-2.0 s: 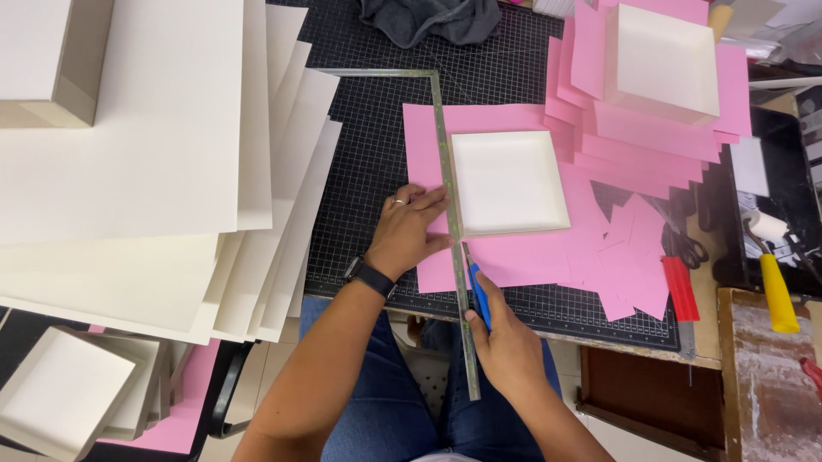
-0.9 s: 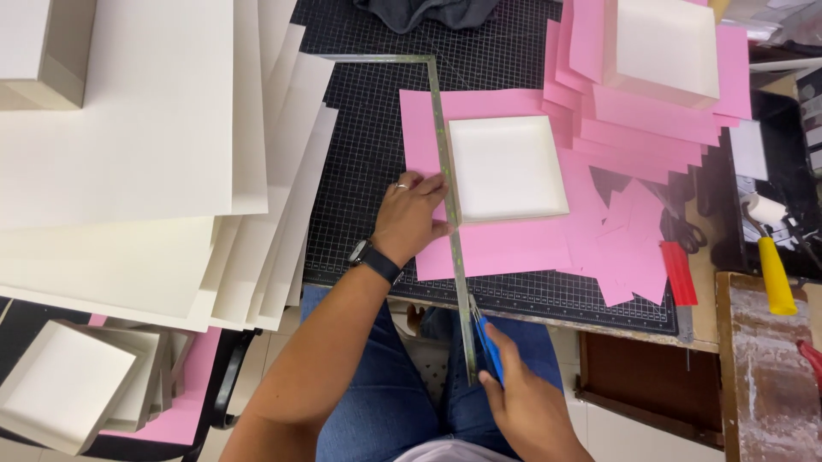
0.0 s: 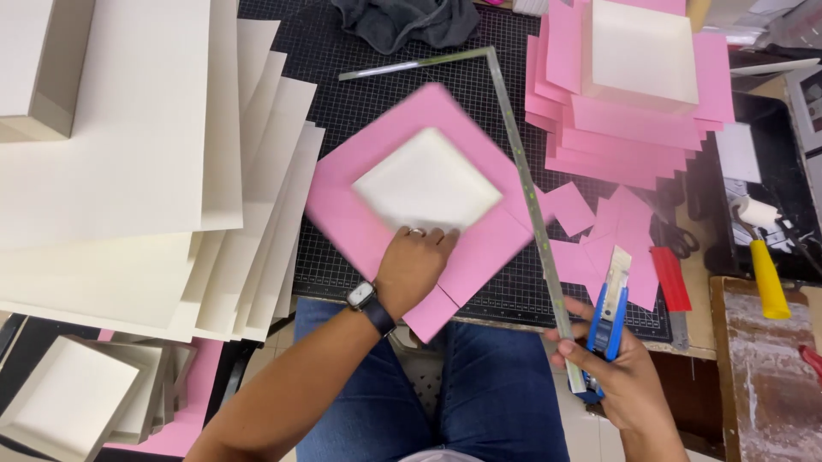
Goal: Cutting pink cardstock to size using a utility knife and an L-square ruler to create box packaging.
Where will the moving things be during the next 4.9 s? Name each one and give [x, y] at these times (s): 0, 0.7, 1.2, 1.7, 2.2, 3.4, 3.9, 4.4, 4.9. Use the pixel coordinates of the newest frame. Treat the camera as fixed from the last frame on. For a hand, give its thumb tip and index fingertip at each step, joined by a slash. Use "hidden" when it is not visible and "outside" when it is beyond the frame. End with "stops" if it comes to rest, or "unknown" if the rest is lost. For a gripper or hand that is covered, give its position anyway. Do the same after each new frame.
metal L-square ruler: [532, 205] [520, 219] [505, 251] [490, 249] [491, 254] [489, 255] [488, 257] [490, 256] [494, 266]
blue utility knife: [609, 318] [581, 317] [545, 325] [520, 334] [521, 334] [511, 285] [502, 283] [532, 306] [532, 313]
white box tray on pink cardstock sheet: [426, 189] [408, 185] [425, 187] [430, 187] stops
left hand: [439, 249]/[453, 230] [458, 242]/[465, 204] [459, 240]/[479, 217] [489, 265]/[500, 244] [488, 265]/[491, 247] [487, 269]/[485, 253] [485, 272]/[485, 254] [487, 273]/[486, 254] [488, 278]/[490, 262]
right hand: [562, 345]/[564, 303] [538, 343]/[543, 307] [514, 348]/[519, 313] [496, 352]/[503, 318] [501, 352]/[506, 318] [505, 304]/[513, 263] [504, 312]/[508, 272] [529, 335]/[540, 293] [528, 336]/[539, 295]

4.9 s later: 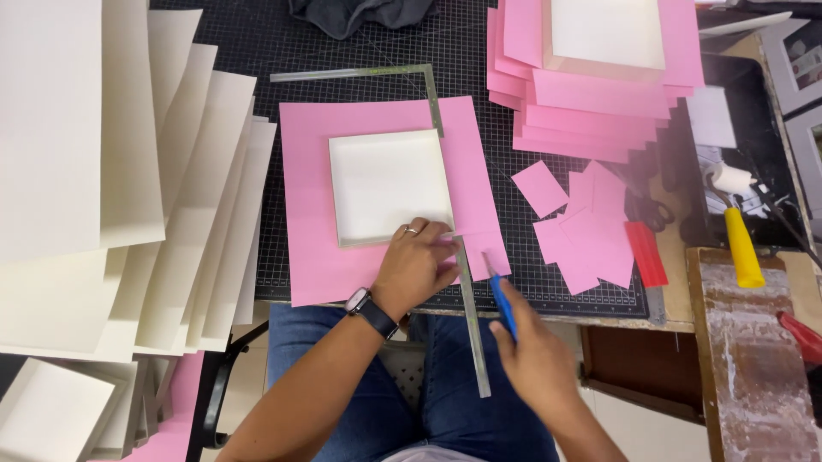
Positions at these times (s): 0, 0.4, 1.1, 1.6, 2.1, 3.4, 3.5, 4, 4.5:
metal L-square ruler: [461, 253] [460, 252] [462, 269] stops
blue utility knife: [501, 299] [551, 290] [528, 206] [505, 178] [491, 161] [466, 134] [462, 134] [451, 138] [478, 155]
white box tray on pink cardstock sheet: [389, 187] [389, 187] [400, 207] stops
small pink cardstock offcut: [485, 255] [536, 255] [543, 246] stops
left hand: [456, 266]/[457, 249] [457, 268]/[457, 253] [435, 150]/[451, 128] [427, 158]/[436, 142] [432, 156]/[438, 145] [428, 158]/[441, 146] stops
right hand: [497, 323]/[508, 280] [531, 306]/[560, 272] [509, 224]/[524, 208] [487, 198]/[497, 178] [475, 186]/[485, 170] [458, 150]/[465, 121] [454, 151]/[460, 124] [450, 163]/[453, 135] [471, 178]/[477, 149]

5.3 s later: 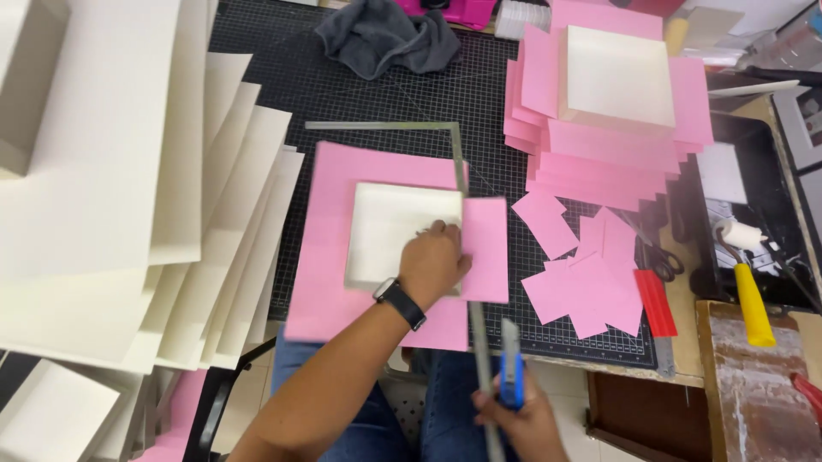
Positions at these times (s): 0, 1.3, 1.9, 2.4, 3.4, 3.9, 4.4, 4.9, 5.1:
metal L-square ruler: [477, 314] [475, 263] [477, 271] [475, 272] [474, 265] [475, 268] [476, 267] [486, 257] [492, 250]
blue utility knife: [511, 372] [520, 366] [508, 367] [516, 334] [482, 308] [489, 343] [527, 366] [550, 354] [566, 350]
white box tray on pink cardstock sheet: [405, 237] [410, 215] stops
left hand: [468, 256]/[452, 247] [450, 260]/[459, 239] [461, 231]/[461, 241] [459, 230]/[459, 241] [460, 229]/[457, 240] [460, 230]/[461, 238] [463, 230]/[466, 239] [455, 238]/[468, 218] [441, 274]/[448, 263]
right hand: [480, 399]/[497, 387] [495, 386]/[503, 352] [492, 384]/[503, 361] [501, 356]/[524, 311] [477, 329]/[485, 290] [491, 371]/[491, 326] [504, 388]/[516, 374] [528, 378]/[531, 344] [541, 378]/[538, 338]

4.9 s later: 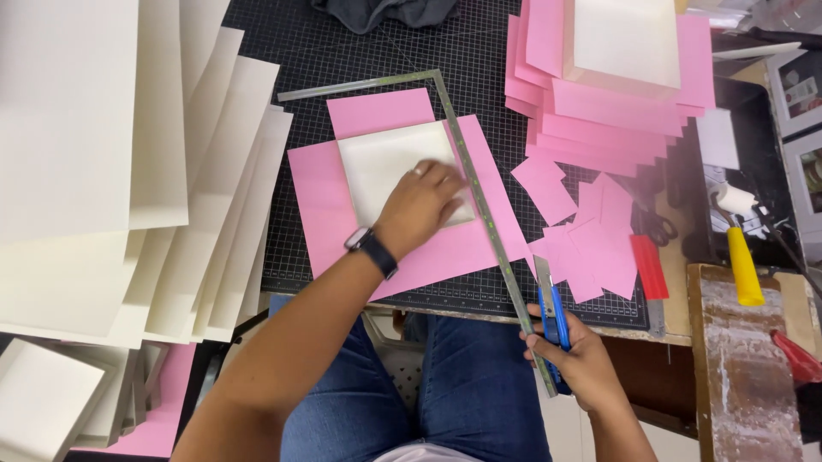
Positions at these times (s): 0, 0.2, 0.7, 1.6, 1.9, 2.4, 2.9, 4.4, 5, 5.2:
metal L-square ruler: [488, 221] [494, 213] [497, 203] [489, 232] [492, 234] [490, 232] [487, 236] [490, 243] [512, 219] [494, 219]
blue utility knife: [551, 317] [568, 312] [569, 295] [540, 327] [540, 331] [540, 327] [543, 310] [530, 325] [593, 316] [566, 310]
white box tray on pink cardstock sheet: [403, 178] [405, 177] [413, 195] [419, 195] [417, 192] [417, 192] [417, 192] [417, 192] [422, 194] [424, 197]
left hand: [457, 201]/[472, 180] [442, 238]/[449, 228] [477, 305]/[474, 245] [473, 266]/[472, 259] [468, 204]/[497, 207] [465, 203]/[479, 214] [461, 204]/[477, 216] [462, 201]/[473, 215] [426, 266]/[428, 236] [406, 263]/[412, 255]
right hand: [529, 340]/[531, 308] [543, 340]/[539, 302] [541, 318]/[544, 288] [519, 350]/[523, 319] [520, 354]/[523, 322] [522, 352]/[523, 321] [529, 335]/[550, 290] [523, 353]/[535, 307] [570, 351]/[572, 307] [542, 353]/[538, 292]

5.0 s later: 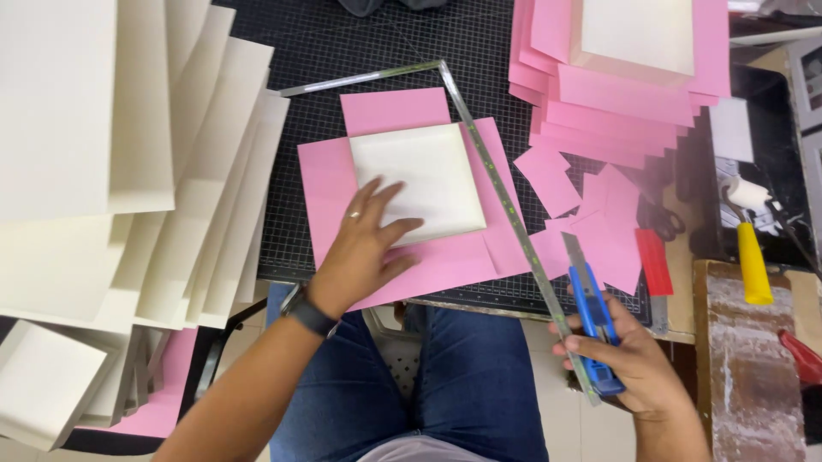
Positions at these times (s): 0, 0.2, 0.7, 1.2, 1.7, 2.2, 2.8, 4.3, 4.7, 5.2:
metal L-square ruler: [509, 209] [490, 209] [399, 195] [399, 212] [400, 210] [400, 212] [398, 212] [466, 183] [507, 200] [487, 245]
blue utility knife: [590, 308] [561, 302] [447, 288] [440, 306] [447, 311] [424, 288] [419, 284] [570, 301] [582, 307] [538, 315]
white box tray on pink cardstock sheet: [416, 184] [418, 186] [456, 168] [457, 169] [457, 169] [457, 169] [457, 169] [458, 172] [370, 191] [375, 186]
left hand: [420, 257]/[422, 227] [399, 254]/[405, 246] [400, 239]/[399, 201] [402, 247]/[394, 199] [404, 252]/[395, 203] [403, 254]/[394, 203] [402, 255]/[394, 204] [415, 232]/[427, 229] [418, 240]/[441, 200] [441, 218]/[448, 176]
right hand: [565, 343]/[569, 299] [536, 345]/[534, 283] [424, 331]/[432, 284] [414, 342]/[427, 303] [431, 337]/[446, 305] [416, 314]/[425, 270] [414, 314]/[423, 269] [512, 335]/[528, 297] [533, 336]/[547, 288] [498, 348]/[502, 311]

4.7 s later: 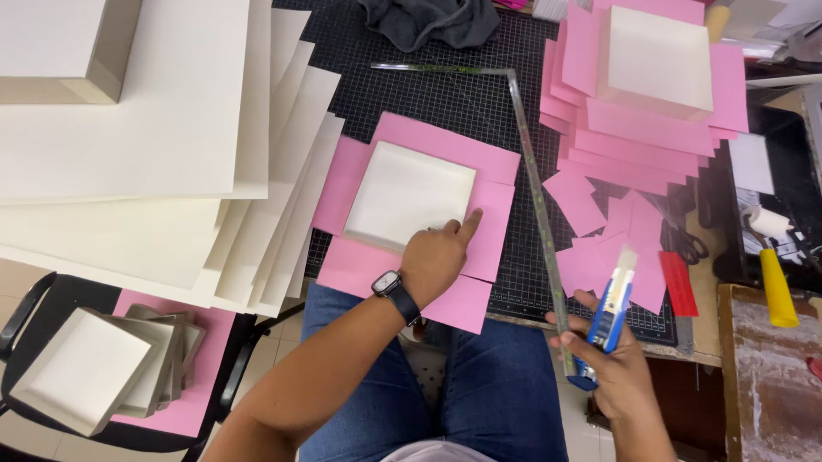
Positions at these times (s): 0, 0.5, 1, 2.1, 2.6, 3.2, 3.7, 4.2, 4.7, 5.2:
metal L-square ruler: [539, 212] [519, 253] [499, 253] [499, 254] [498, 256] [499, 252] [509, 268] stops
blue utility knife: [610, 312] [566, 321] [537, 324] [519, 289] [517, 318] [594, 316] [570, 208] [539, 182] [539, 170] [537, 163]
white box tray on pink cardstock sheet: [411, 199] [416, 195] [437, 191] [438, 191] [438, 191] [438, 191] [449, 206] [439, 215] [447, 212] [450, 209]
small pink cardstock offcut: hidden hidden hidden [525, 262] [525, 262] [586, 265] [601, 246] stops
left hand: [454, 246]/[478, 209] [476, 226]/[485, 188] [477, 250]/[491, 229] [500, 277]/[493, 256] [498, 279]/[492, 257] [500, 275]/[496, 257] [486, 198]/[497, 174] [475, 165]/[489, 146] [487, 166]/[499, 145] [487, 166]/[499, 149]
right hand: [563, 337]/[576, 295] [528, 350]/[530, 317] [508, 349]/[510, 318] [513, 313]/[522, 279] [517, 352]/[522, 313] [583, 342]/[601, 308] [553, 231]/[568, 215] [525, 212]/[535, 193] [521, 197]/[531, 184] [522, 187]/[531, 177]

